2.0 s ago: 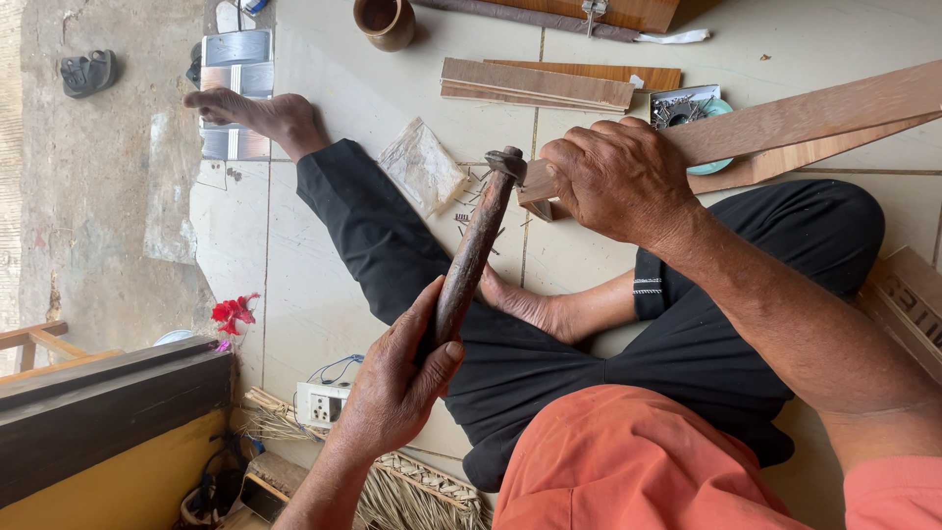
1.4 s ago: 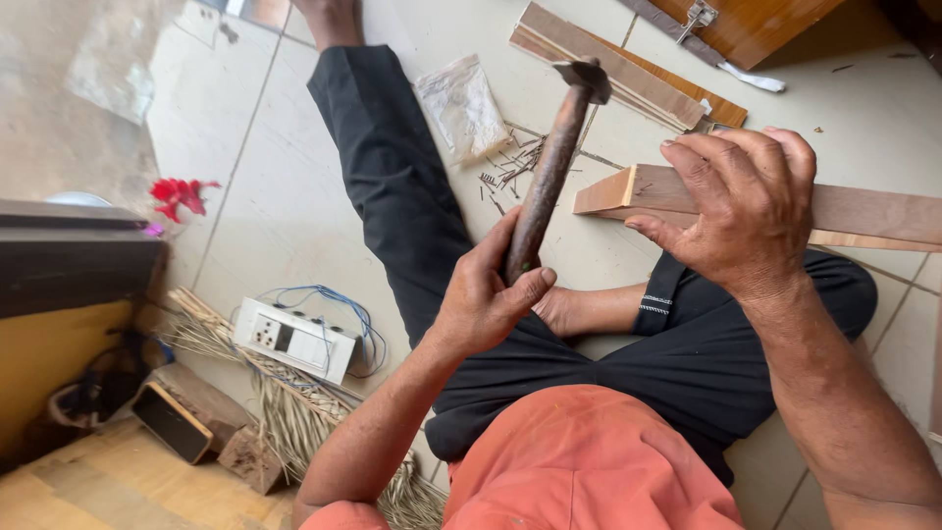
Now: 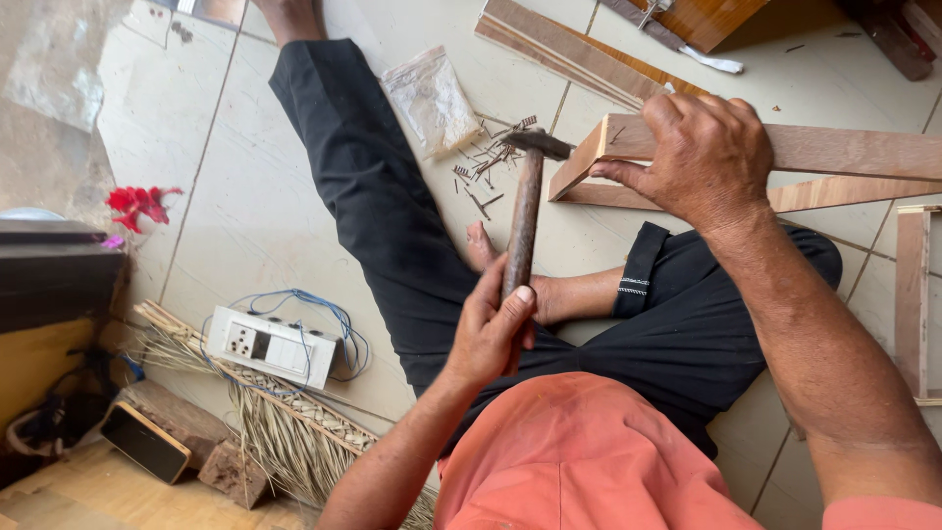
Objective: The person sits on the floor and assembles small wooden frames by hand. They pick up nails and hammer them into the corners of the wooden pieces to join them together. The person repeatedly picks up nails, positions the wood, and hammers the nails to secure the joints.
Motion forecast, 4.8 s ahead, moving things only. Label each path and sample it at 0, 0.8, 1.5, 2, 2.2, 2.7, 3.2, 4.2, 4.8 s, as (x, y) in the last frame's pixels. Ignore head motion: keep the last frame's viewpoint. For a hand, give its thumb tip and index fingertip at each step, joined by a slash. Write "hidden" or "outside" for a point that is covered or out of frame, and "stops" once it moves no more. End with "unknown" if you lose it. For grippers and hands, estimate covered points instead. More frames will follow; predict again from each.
hammer with wooden handle: (524, 221) (523, 247) (529, 195) (544, 149) (561, 174) (527, 160) (530, 178) (531, 196) (537, 180)
rectangular wooden frame: (795, 153) (801, 150) (828, 157) (820, 161) stops
left hand: (527, 288)/(524, 250) (529, 304)/(536, 269) (512, 300)/(498, 234) (548, 294)/(539, 179) (527, 280)/(512, 215) (518, 290)/(510, 207) (500, 280)/(500, 209) (522, 298)/(515, 223) (504, 279)/(492, 219)
right hand: (598, 178)/(659, 124) (601, 169)/(660, 117) (581, 177)/(646, 132) (577, 177)/(638, 136) stops

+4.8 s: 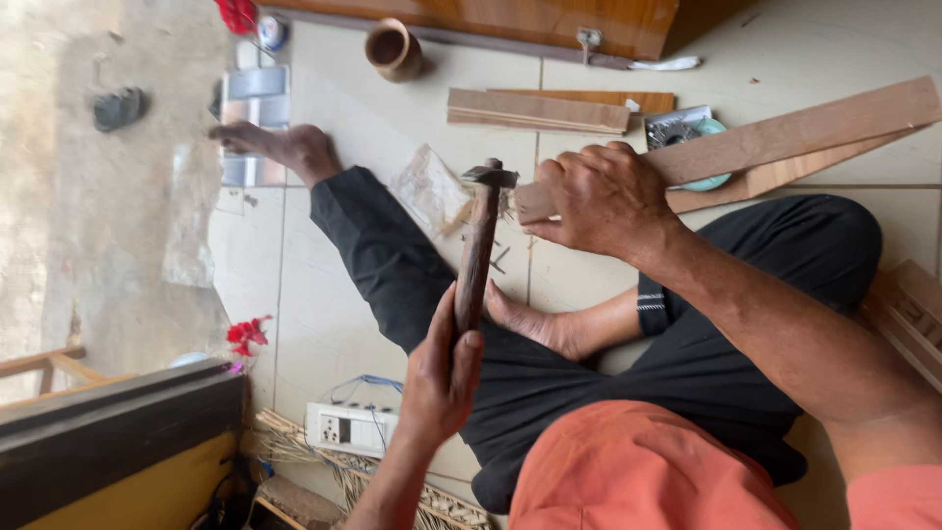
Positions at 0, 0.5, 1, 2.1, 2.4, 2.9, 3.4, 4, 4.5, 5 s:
hammer with wooden handle: (477, 250) (449, 257) (448, 280) (458, 267) (451, 278) (482, 267) (467, 264) (482, 273) (526, 287) (534, 283)
rectangular wooden frame: (732, 149) (730, 152) (728, 154) (724, 154) (727, 152) (726, 153) (725, 157) (715, 175) (932, 86) outside
left hand: (469, 341)/(451, 291) (458, 347)/(440, 291) (454, 355)/(432, 301) (459, 343)/(435, 294) (454, 346)/(428, 296) (467, 342)/(447, 293) (460, 334)/(435, 291) (489, 314)/(492, 298) (533, 318)/(538, 315) (545, 313)/(546, 306)
right hand: (523, 234)/(560, 182) (525, 238)/(563, 186) (525, 237)/(561, 186) (525, 240)/(558, 188) (522, 241)/(561, 186) (523, 239)/(560, 187) (525, 239)/(563, 190) (635, 200)/(620, 142) outside outside

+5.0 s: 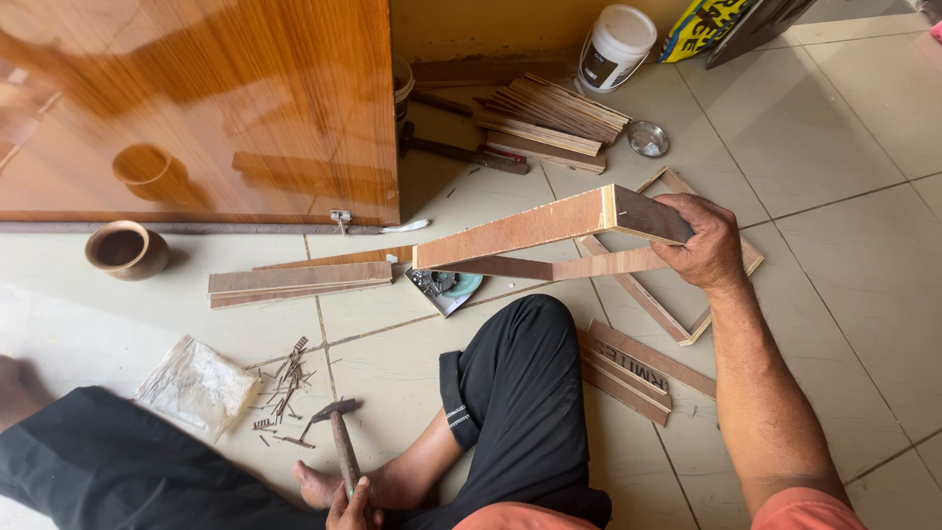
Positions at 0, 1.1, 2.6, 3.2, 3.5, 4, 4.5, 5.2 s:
hammer with wooden handle: (344, 446) (371, 435) (346, 457) (348, 451) (347, 454) stops
rectangular wooden frame: (567, 228) (738, 251) hidden (705, 299) stops
bunch of short plywood strips: (627, 370) (627, 370) (627, 370) (611, 376) (603, 323) (609, 331) (629, 305) (632, 300)
left hand: (365, 473)/(364, 465) (536, 349)/(537, 348) (359, 494)/(360, 496) (367, 486)/(368, 492) (365, 491)/(364, 493) (359, 494)/(360, 489) stops
right hand: (650, 234)/(657, 200) (701, 237)/(734, 218) unknown

